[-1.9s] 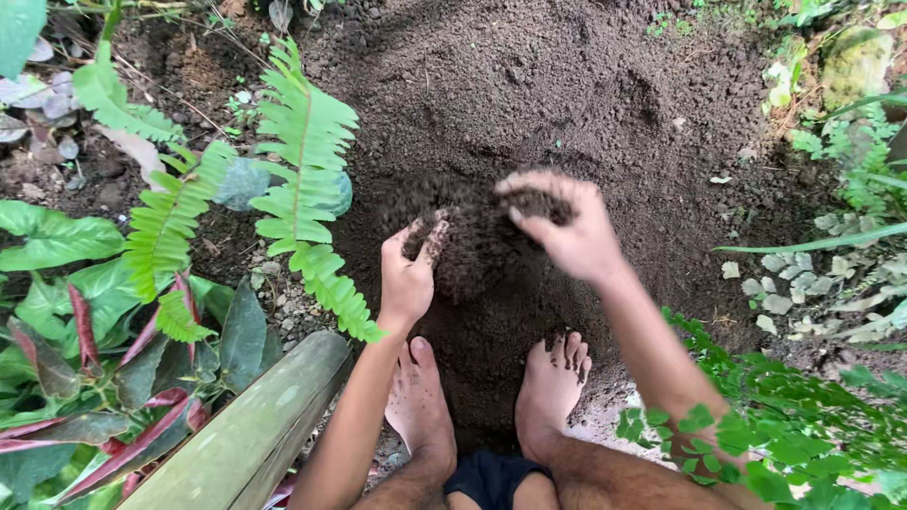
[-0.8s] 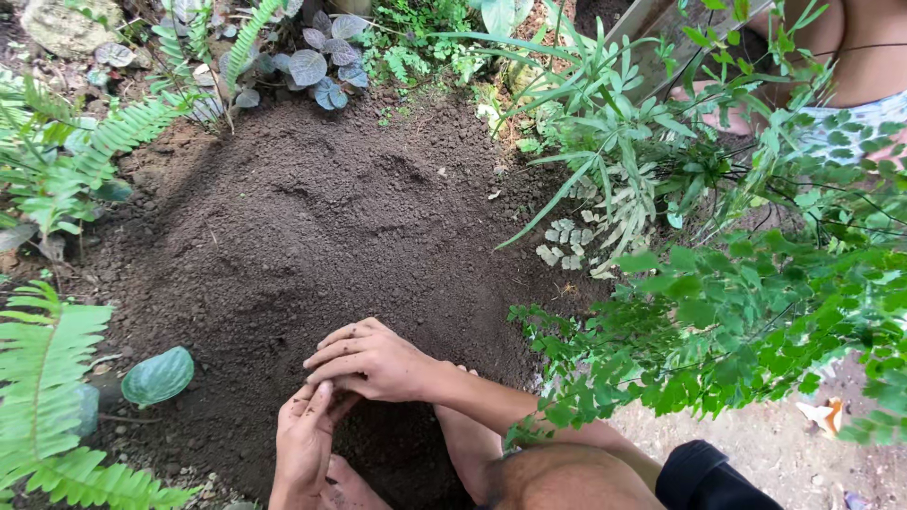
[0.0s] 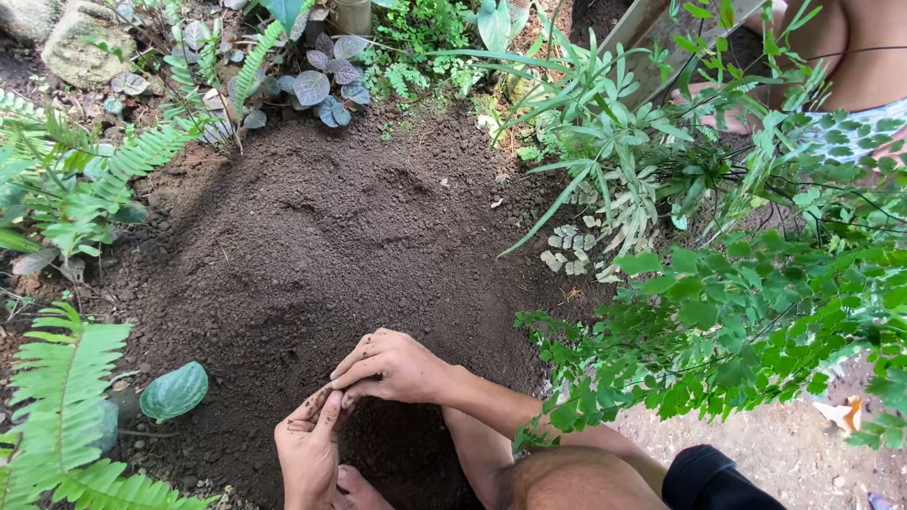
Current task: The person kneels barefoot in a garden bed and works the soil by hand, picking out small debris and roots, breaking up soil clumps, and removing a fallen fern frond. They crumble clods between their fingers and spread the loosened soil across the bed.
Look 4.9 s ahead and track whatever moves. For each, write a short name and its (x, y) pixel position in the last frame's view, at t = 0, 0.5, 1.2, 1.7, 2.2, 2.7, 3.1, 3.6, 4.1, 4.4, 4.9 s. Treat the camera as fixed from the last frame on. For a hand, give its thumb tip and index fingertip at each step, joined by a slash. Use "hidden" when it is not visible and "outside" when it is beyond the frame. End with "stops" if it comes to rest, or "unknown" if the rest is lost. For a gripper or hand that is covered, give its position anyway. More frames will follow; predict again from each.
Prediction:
left hand: (336, 397)/(340, 383) (311, 376)/(319, 373) (282, 341)/(311, 302) (306, 363)/(315, 330) (334, 367)/(298, 345) (313, 358)/(243, 354) (303, 352)/(275, 328) (315, 375)/(319, 363) (303, 374)/(313, 359) (292, 379)/(301, 364) (277, 388)/(283, 369)
right hand: (351, 400)/(339, 386) (373, 335)/(350, 322) (356, 269)/(334, 273) (380, 288)/(369, 282) (383, 225)/(390, 182) (386, 340)/(365, 297) (366, 299)/(368, 259) (381, 281)/(378, 285) (410, 504)/(356, 481) (392, 458)/(365, 447) (382, 341)/(361, 315)

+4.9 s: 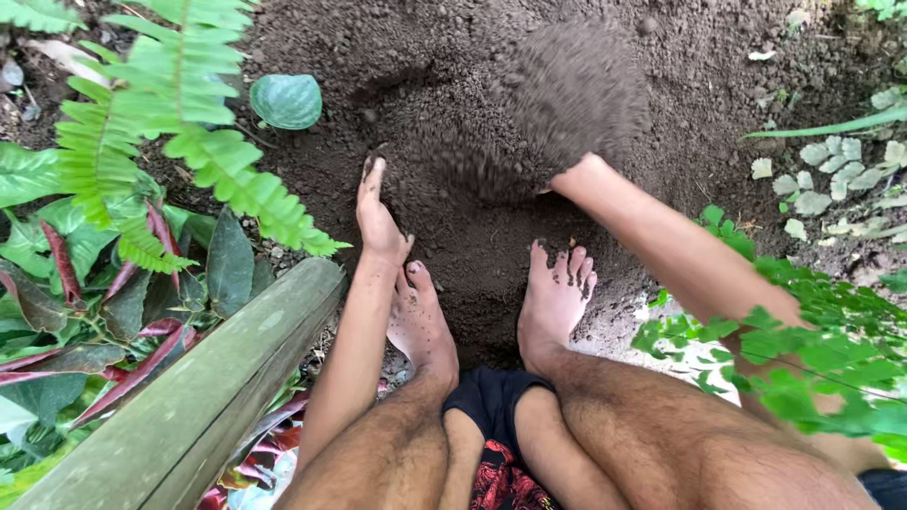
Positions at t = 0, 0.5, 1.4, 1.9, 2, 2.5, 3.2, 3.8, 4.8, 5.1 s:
small pale root piece: hidden hidden hidden hidden hidden hidden (493, 210) (494, 209) (509, 185) hidden
left hand: (377, 167)/(387, 149) (428, 176)/(376, 150) (440, 175)/(412, 138) (434, 175)/(412, 140) (434, 176)/(412, 140) (422, 175)/(410, 142) (425, 172)/(412, 140) (426, 172)/(412, 139) (428, 169)/(414, 137) (435, 158)/(417, 128)
right hand: (496, 173)/(486, 131) (625, 67)/(655, 6) (550, 219)/(549, 184) (508, 221)/(555, 143) (488, 228)/(525, 160) (579, 164)/(597, 137) (523, 232)/(521, 225) (508, 220)/(508, 208) (523, 200)/(527, 191) (600, 78)/(596, 76)

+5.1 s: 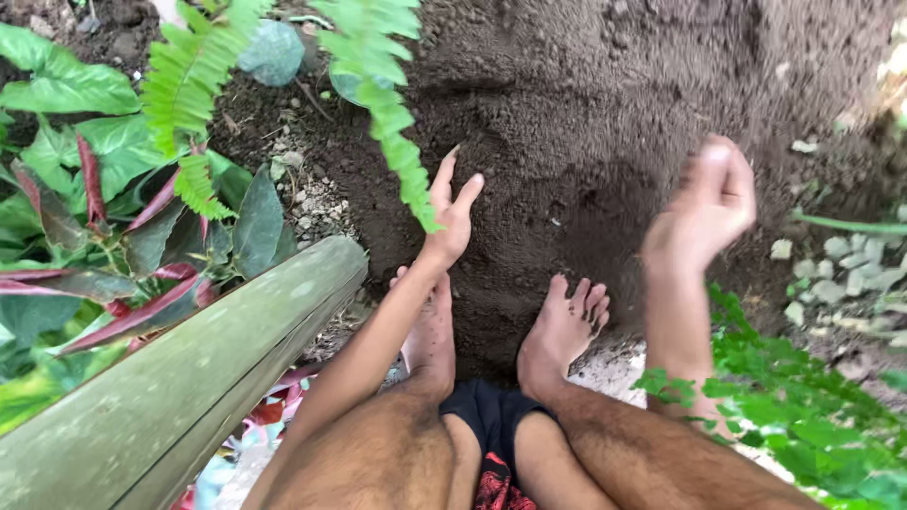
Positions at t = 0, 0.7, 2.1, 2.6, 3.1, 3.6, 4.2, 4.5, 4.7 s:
long green fern frond: (368, 50) (368, 50) (368, 50) (368, 50) (368, 50) (368, 50) (515, 50) outside hidden
left hand: (478, 178)/(466, 146) (474, 185)/(466, 153) outside/(723, 381) outside outside outside (527, 199)/(528, 178) (507, 217)/(490, 172) (495, 209)/(481, 158)
right hand: (667, 149)/(664, 146) (490, 91)/(499, 15) (586, 229)/(588, 231) (588, 296)/(594, 279) (634, 320)/(636, 306) (620, 276)/(621, 256) (599, 160)/(586, 136) (564, 98)/(563, 77) (561, 63)/(548, 46)

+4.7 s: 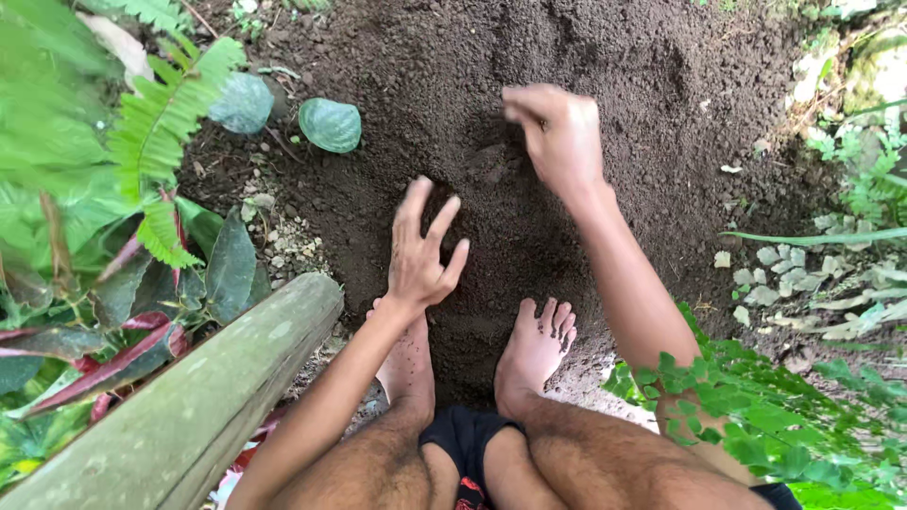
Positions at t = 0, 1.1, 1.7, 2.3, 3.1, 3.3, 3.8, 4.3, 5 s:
left hand: (464, 240)/(449, 195) (419, 191)/(420, 163) (419, 193)/(419, 163) (416, 196)/(411, 175) (416, 193)/(411, 178) (417, 196)/(408, 176) (414, 200)/(413, 182) (414, 200)/(407, 184) (433, 200)/(389, 150)
right hand: (515, 108)/(502, 94) (547, 157)/(548, 147) (575, 177)/(577, 178) (575, 184)/(575, 187) (603, 211)/(598, 187) (595, 213)/(595, 194) (582, 226)/(586, 211) (596, 220)/(594, 218) (603, 194)/(610, 165)

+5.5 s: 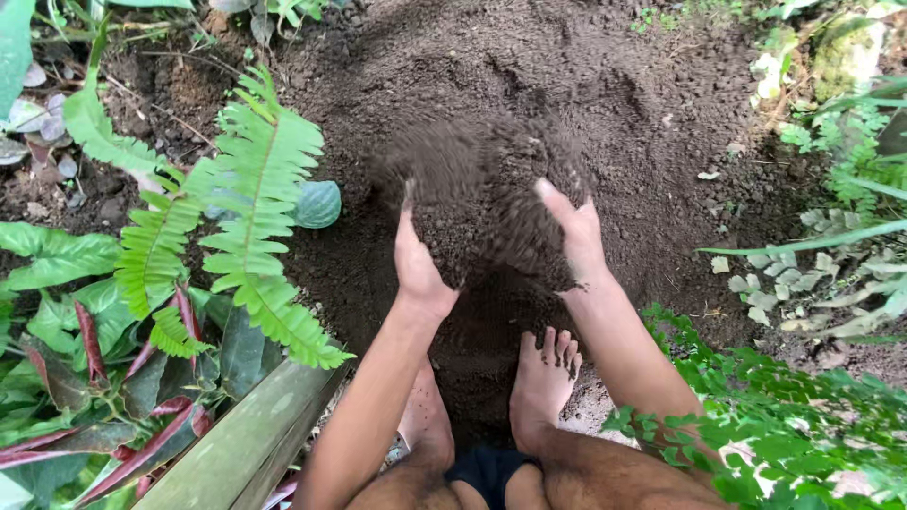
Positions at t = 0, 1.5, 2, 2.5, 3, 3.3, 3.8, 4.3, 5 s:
left hand: (412, 198)/(452, 176) (396, 245)/(340, 221) (419, 226)/(387, 199) (417, 217)/(455, 201) (412, 210)/(431, 187) (444, 260)/(433, 240) (452, 264)/(457, 255) (456, 255)/(470, 242) (476, 273)/(498, 280)
right hand: (543, 190)/(531, 172) (526, 252)/(530, 230) (616, 198)/(636, 165) (560, 202)/(530, 194) (558, 219)/(561, 197) (556, 234)/(553, 209) (466, 213)/(458, 194) (480, 266)/(464, 239) (488, 285)/(481, 271)

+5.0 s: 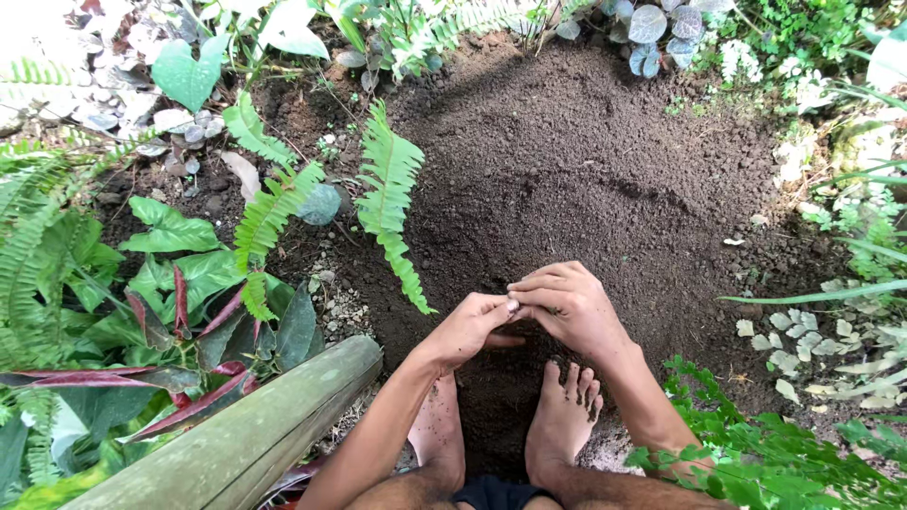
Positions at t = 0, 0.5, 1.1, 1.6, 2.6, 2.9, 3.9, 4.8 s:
left hand: (512, 302)/(531, 313) (522, 292)/(522, 298) (511, 281)/(519, 286) (506, 274)/(504, 304) (544, 283)/(551, 281) (534, 290)/(539, 288) (510, 328)/(514, 329) (499, 300)/(524, 297)
right hand: (523, 311)/(519, 297) (528, 306)/(529, 283) (539, 287)/(541, 275) (590, 263)/(589, 260) (554, 292)/(555, 275) (547, 299)/(549, 287) (539, 353)/(546, 340) (521, 342)/(521, 321)

